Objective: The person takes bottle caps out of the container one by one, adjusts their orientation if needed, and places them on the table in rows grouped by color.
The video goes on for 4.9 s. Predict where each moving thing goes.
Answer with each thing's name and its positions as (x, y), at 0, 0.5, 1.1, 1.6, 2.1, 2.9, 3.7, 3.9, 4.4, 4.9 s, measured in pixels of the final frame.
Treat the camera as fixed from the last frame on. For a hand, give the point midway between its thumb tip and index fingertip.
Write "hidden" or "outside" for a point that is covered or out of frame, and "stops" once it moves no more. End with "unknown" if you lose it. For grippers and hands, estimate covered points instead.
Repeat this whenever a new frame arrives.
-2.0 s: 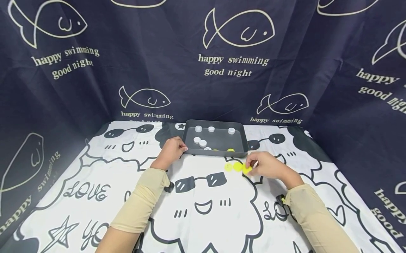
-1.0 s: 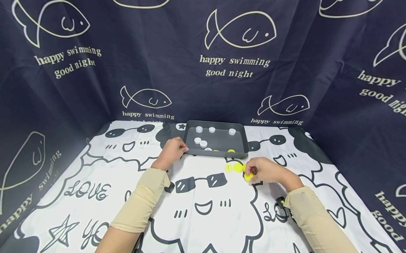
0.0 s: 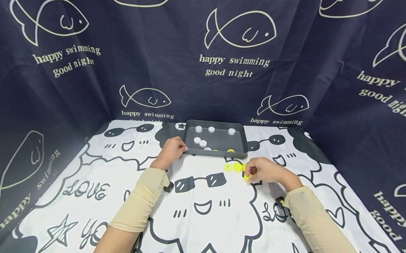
right hand: (253, 180) (251, 176) (245, 164) (243, 153) (237, 146) (233, 149) stops

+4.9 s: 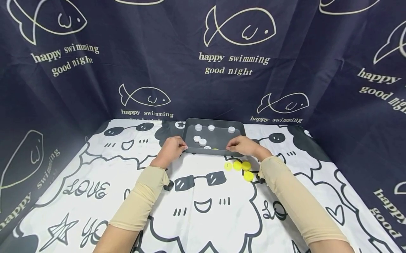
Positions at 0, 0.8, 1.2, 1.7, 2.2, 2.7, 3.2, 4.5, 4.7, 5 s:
yellow bottle cap: hidden hidden (229, 148) (232, 152) (237, 165) (238, 171) (239, 173) (240, 176) stops
right hand: (231, 150) (231, 150) (232, 149) (236, 152) (239, 167) (240, 177) (241, 177) unknown

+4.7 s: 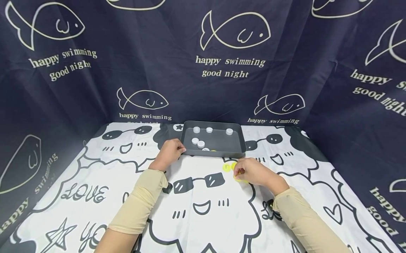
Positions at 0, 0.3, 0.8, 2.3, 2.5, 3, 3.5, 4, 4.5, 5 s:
right hand: (240, 178) (240, 178) (240, 178) (235, 153) (234, 147) (223, 142) (216, 150) (217, 151) (218, 151) (219, 145)

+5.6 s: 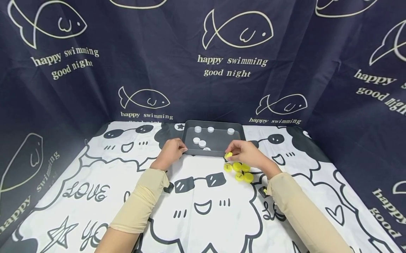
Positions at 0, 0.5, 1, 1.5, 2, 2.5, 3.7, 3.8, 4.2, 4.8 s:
yellow bottle cap: (228, 155) (233, 167) (229, 175) stops
left hand: (190, 150) (190, 150) (190, 150) (190, 150) (190, 150) (190, 150) (190, 150) (190, 150) (194, 144) (210, 138)
right hand: (231, 158) (235, 171) (234, 179) (234, 180) (231, 169) (239, 147) (244, 154) stops

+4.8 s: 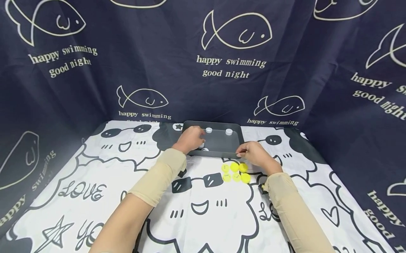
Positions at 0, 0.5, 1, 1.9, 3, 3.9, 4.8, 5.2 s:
white bottle cap: (202, 145) hidden hidden (203, 144) (204, 167) (205, 166) hidden hidden
left hand: (208, 138) (206, 144) (206, 146) (210, 146) (210, 169) (212, 167) (204, 144) (204, 137)

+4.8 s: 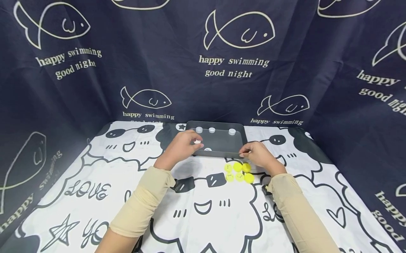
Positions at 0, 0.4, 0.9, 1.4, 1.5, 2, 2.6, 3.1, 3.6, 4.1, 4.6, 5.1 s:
white bottle cap: (197, 142) (197, 142) (197, 142) (197, 142) (198, 141) (199, 141) (198, 142) (198, 141) (196, 138) (199, 146) (200, 159) (198, 166)
left hand: (207, 144) (206, 137) (206, 136) (203, 139) (203, 139) (203, 143) (202, 143) (202, 141) (205, 139) (204, 148) (204, 160) (201, 168)

